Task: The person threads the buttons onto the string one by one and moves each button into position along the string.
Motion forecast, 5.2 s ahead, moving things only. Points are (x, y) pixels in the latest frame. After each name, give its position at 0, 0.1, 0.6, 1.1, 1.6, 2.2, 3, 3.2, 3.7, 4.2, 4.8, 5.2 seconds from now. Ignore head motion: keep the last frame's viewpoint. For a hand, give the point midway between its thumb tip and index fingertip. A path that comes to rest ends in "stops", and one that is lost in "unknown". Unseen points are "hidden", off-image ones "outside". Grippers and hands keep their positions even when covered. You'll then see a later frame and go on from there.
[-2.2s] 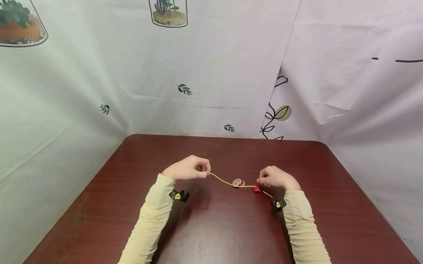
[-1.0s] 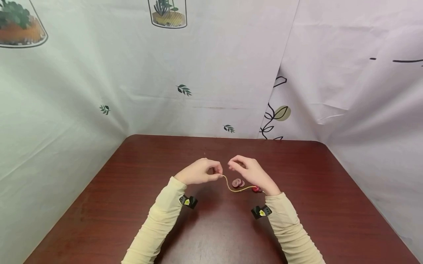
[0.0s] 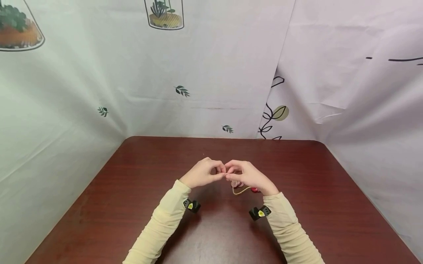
yellow string: (237, 194) (238, 194) (240, 192) (241, 191) (242, 190) (244, 189) (245, 190) (245, 189) (246, 188) (247, 184) stops
pale pink button: (234, 185) (234, 185) (234, 185) (234, 185) hidden hidden (229, 187) (230, 185) (228, 175) (225, 165) stops
left hand: (222, 176) (222, 176) (224, 176) (231, 188) (235, 196) (234, 194) (229, 192) (229, 190) (227, 177) (226, 167) stops
right hand: (222, 175) (223, 175) (226, 176) (232, 173) (234, 173) (235, 173) (235, 174) (236, 174) (237, 172) (235, 165) (231, 168) (231, 168)

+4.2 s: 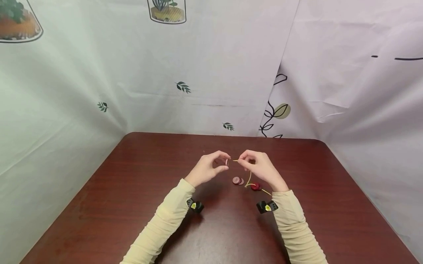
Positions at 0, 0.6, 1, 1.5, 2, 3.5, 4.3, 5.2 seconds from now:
pale pink button: (227, 163) (228, 162) (229, 162) (229, 164) (230, 164) (234, 165) (239, 164) (242, 169)
right hand: (237, 163) (232, 166) (232, 166) (230, 168) (229, 169) (233, 164) (238, 165) (240, 170)

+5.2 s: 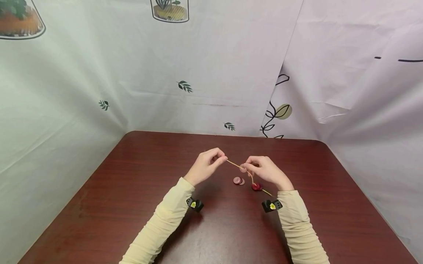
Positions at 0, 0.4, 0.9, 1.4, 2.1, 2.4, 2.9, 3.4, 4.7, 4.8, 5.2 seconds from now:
yellow string: (251, 175) (250, 176) (246, 180) (248, 181) (244, 176) (245, 176) (245, 176) (244, 177) stops
pale pink button: (243, 169) (244, 172) (244, 174) (245, 175) (246, 178) (248, 179) (250, 181) (249, 183) (251, 186) stops
right hand: (241, 170) (243, 173) (243, 175) (245, 176) (246, 179) (248, 180) (250, 182) (250, 184) (252, 186) stops

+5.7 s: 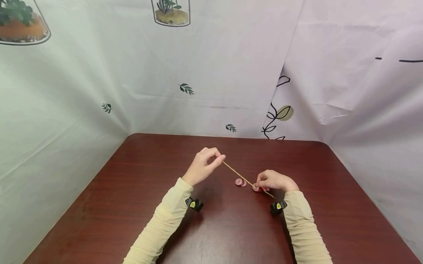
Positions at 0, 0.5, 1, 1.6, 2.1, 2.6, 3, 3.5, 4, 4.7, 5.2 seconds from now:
yellow string: (245, 180) (246, 179) (245, 182) (242, 183) (241, 185) (245, 184) (247, 183) (249, 182) (252, 181) stops
left hand: (219, 162) (219, 162) (224, 163) (226, 163) (228, 165) (228, 166) (229, 167) (229, 167) (232, 171) (242, 192) (243, 195)
right hand: (258, 189) (258, 189) (255, 179) (233, 168) (228, 167) (232, 169) (235, 168) (238, 167) (242, 165) stops

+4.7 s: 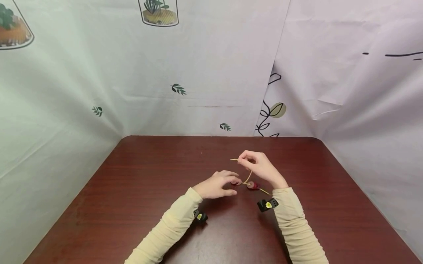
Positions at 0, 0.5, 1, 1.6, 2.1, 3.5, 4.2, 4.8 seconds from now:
pale pink button: hidden hidden hidden (228, 187) (226, 188) (224, 179) (222, 168) (221, 165)
left hand: (236, 191) (237, 193) (235, 194) (228, 191) (228, 192) (225, 183) (221, 171) (221, 168)
right hand: (236, 164) (237, 164) (236, 165) (235, 167) (235, 169) stops

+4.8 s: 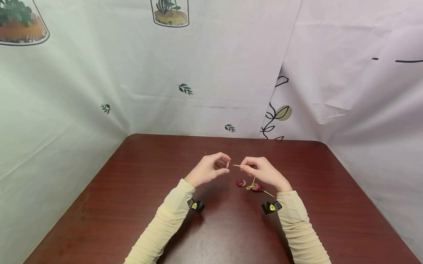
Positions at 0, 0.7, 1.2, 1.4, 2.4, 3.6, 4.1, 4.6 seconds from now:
pale pink button: (227, 165) (227, 164) (228, 165) (229, 166) (230, 168) (234, 168) stops

